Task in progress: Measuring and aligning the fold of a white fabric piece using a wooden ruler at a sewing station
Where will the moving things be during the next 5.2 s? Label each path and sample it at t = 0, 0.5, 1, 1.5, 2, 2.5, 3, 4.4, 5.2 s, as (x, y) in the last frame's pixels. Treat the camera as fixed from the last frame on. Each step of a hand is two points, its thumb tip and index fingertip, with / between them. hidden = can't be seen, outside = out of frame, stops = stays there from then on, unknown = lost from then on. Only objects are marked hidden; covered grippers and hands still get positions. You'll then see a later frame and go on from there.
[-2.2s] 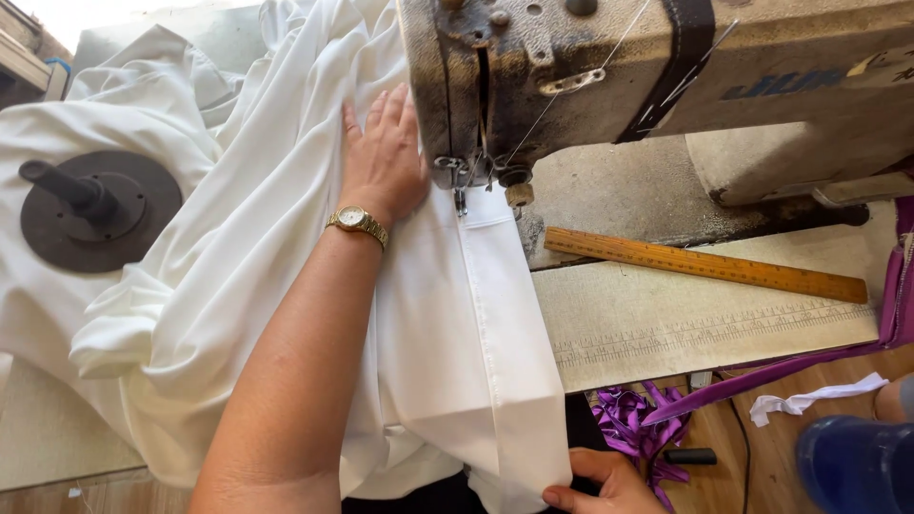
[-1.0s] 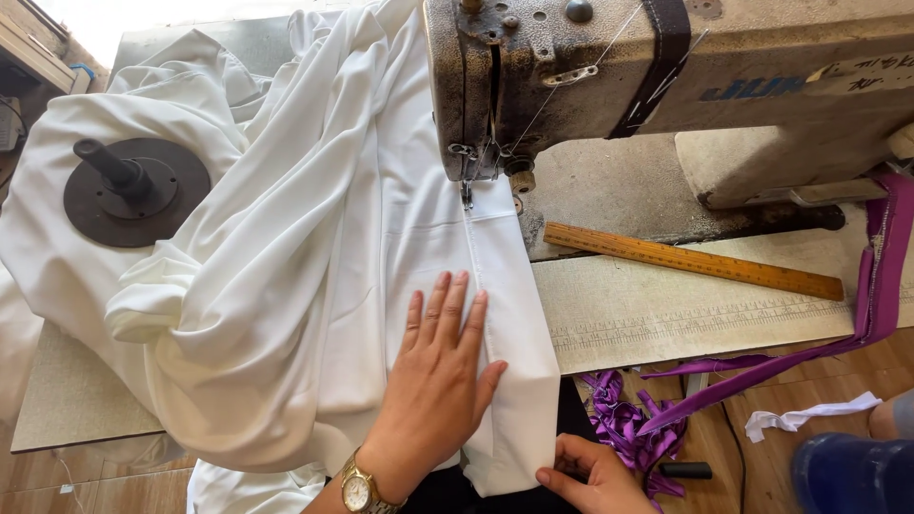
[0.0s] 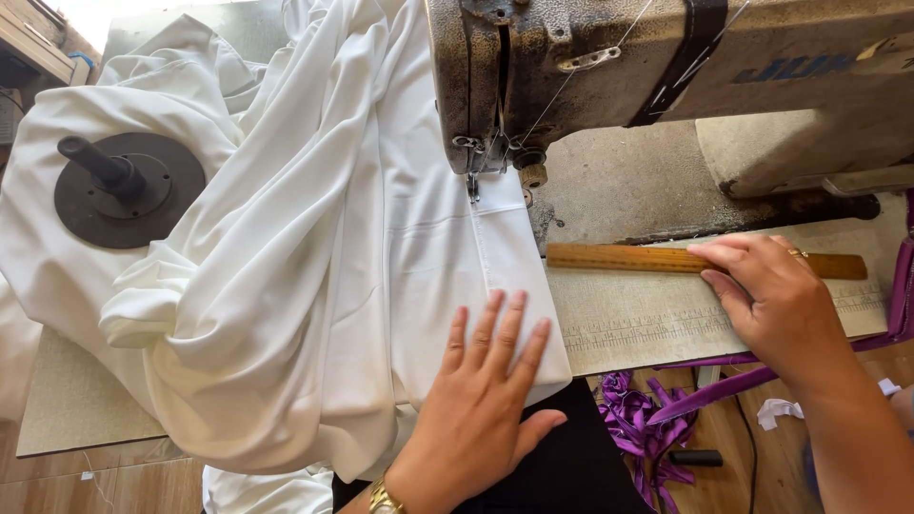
wooden ruler: (706, 261) (714, 247) (651, 284) (637, 281) (641, 281) (717, 252) (717, 252) (721, 246) (643, 291)
left hand: (567, 413)/(548, 322) (583, 402)/(570, 305) (583, 446)/(575, 347) (583, 446)/(574, 349) (502, 383)/(489, 332) (433, 338)/(411, 267) (464, 339)/(431, 264) (571, 438)/(559, 344) (569, 448)/(569, 360)
right hand: (704, 272)/(693, 249) (714, 262)/(698, 218) (655, 298)/(622, 281) (642, 292)/(609, 283) (646, 294)/(622, 272) (583, 462)/(569, 421) (536, 440)/(545, 438) (718, 268)/(722, 247) (662, 302)/(625, 292)

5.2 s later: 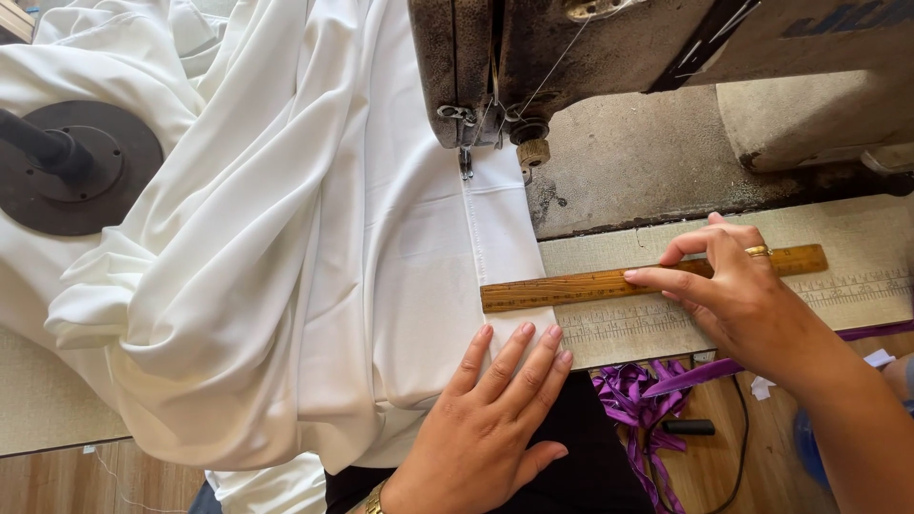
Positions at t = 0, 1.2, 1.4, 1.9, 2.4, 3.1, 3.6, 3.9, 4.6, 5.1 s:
wooden ruler: (654, 278) (709, 237) (721, 238) stops
large white fabric piece: (297, 236) (297, 236) (297, 236) (289, 232) (300, 209) (294, 208) (291, 230) (291, 239) stops
left hand: (570, 449)/(572, 357) (567, 442)/(561, 350) (504, 389)/(526, 349) (452, 105)/(471, 84) (457, 87)/(455, 49) (433, 21)/outside (423, 242)/(398, 178) (405, 229)/(403, 158) (457, 346)/(423, 260) (460, 340)/(440, 256)
right hand: (673, 289)/(634, 279) (716, 256)/(694, 217) (659, 301)/(648, 262) (523, 391)/(489, 360) (517, 375)/(488, 347) (487, 296)/(468, 258) (524, 437)/(526, 375) (525, 484)/(509, 440) (557, 498)/(551, 486) (564, 463)/(550, 432)

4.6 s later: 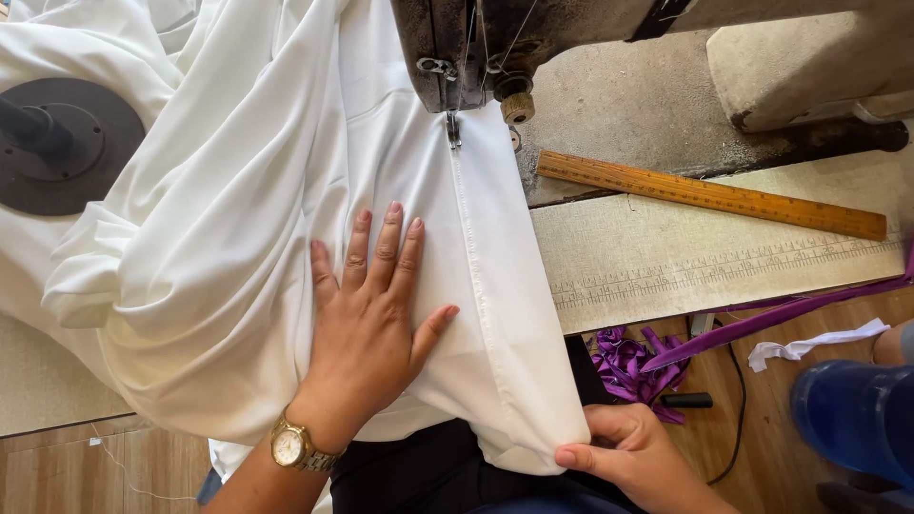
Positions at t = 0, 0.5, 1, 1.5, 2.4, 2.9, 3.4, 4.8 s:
wooden ruler: (711, 196) (711, 196) (711, 196) (711, 196) (711, 196) (720, 197) (665, 234) (660, 232)
large white fabric piece: (286, 211) (290, 208) (293, 204) (293, 206) (290, 199) (301, 199) stops
left hand: (455, 308)/(418, 223) (458, 302)/(435, 217) (504, 319)/(473, 233) (555, 288)/(532, 200) (583, 297)/(547, 195) (576, 369)/(573, 275) (578, 410)/(590, 320) (581, 409)/(592, 322)
right hand: (558, 457)/(552, 447) (565, 422)/(550, 395) (579, 424)/(571, 421) (635, 361)/(621, 340) (563, 111)/(578, 131) (706, 212)/(697, 173) (671, 246)/(630, 235) (674, 243)/(621, 241)

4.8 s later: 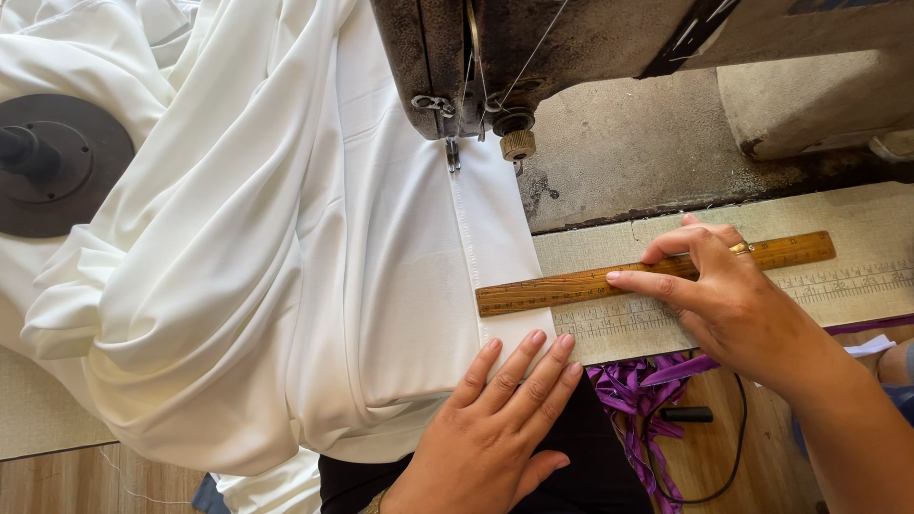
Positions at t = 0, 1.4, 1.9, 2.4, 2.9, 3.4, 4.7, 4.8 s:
wooden ruler: (656, 274) (718, 238) stops
large white fabric piece: (281, 240) (277, 239) (273, 241) (274, 232) (274, 218) (273, 207) (273, 233) (272, 233)
left hand: (569, 457)/(582, 369) (475, 394)/(489, 320) (529, 392)/(550, 309) (412, 90)/(434, 84) (438, 94)/(446, 65) (426, 15)/outside (376, 254)/(357, 177) (366, 248)/(355, 169)
right hand: (670, 284)/(614, 281) (529, 419)/(523, 398) (560, 444)/(547, 419) (532, 403)/(481, 378) (517, 407)/(479, 373) (490, 344)/(462, 285) (524, 456)/(509, 428) (520, 453)/(506, 423)

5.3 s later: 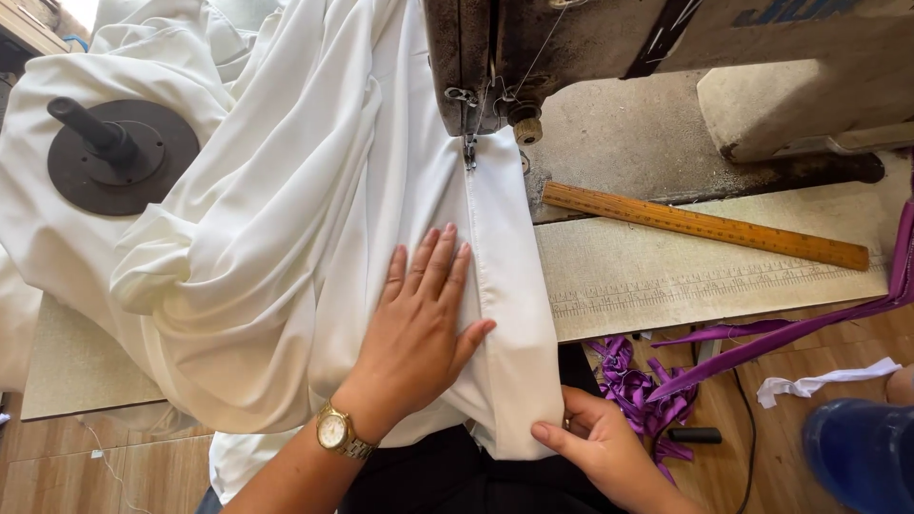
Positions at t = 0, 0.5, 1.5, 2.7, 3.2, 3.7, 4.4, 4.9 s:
wooden ruler: (706, 226) (706, 226) (706, 226) (706, 226) (706, 226) (686, 217) (645, 246) (645, 241)
left hand: (493, 321)/(469, 247) (461, 265)/(427, 198) (469, 301)/(439, 221) (552, 303)/(535, 218) (581, 351)/(573, 259) (585, 410)/(572, 310) (583, 413)/(572, 310) (589, 403)/(570, 305)
right hand: (537, 430)/(526, 399) (560, 440)/(553, 429) (562, 440)/(548, 434) (546, 444)/(532, 431) (707, 253)/(712, 233) (705, 240)/(686, 206) (672, 255)/(627, 250) (647, 267)/(623, 250)

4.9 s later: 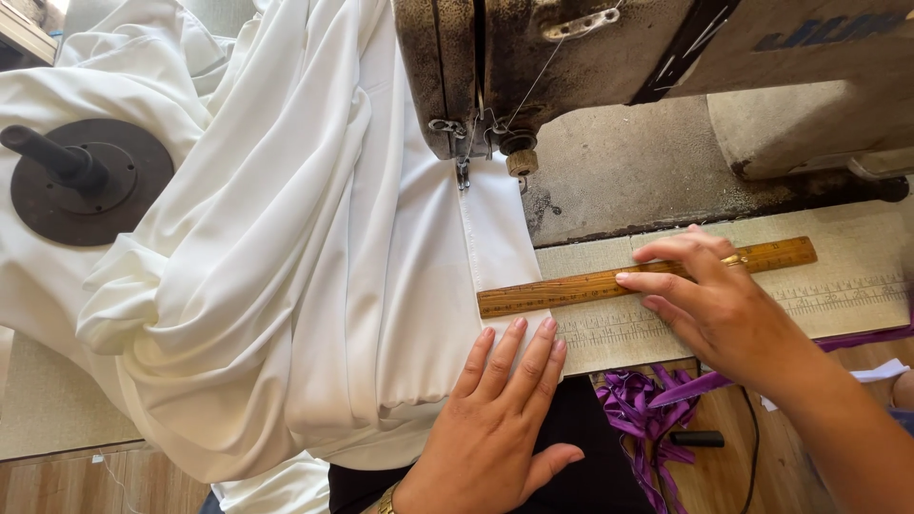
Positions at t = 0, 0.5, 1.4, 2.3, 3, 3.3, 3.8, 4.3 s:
wooden ruler: (647, 277) (722, 237) (722, 237) (722, 237) (722, 237) (722, 237) (722, 237) (666, 276)
left hand: (585, 452)/(566, 347) (430, 287)/(412, 222) (396, 179)/(426, 148) (469, 330)/(448, 243) (492, 366)/(463, 277) (507, 342)/(482, 258) (586, 419)/(571, 308) (571, 456)/(574, 367)
right hand: (649, 301)/(623, 283) (657, 283)/(654, 243) (486, 398)/(475, 352) (546, 419)/(553, 384) (565, 423)/(565, 427) (545, 436)/(543, 402) (715, 258)/(715, 231) (683, 290)/(648, 270)

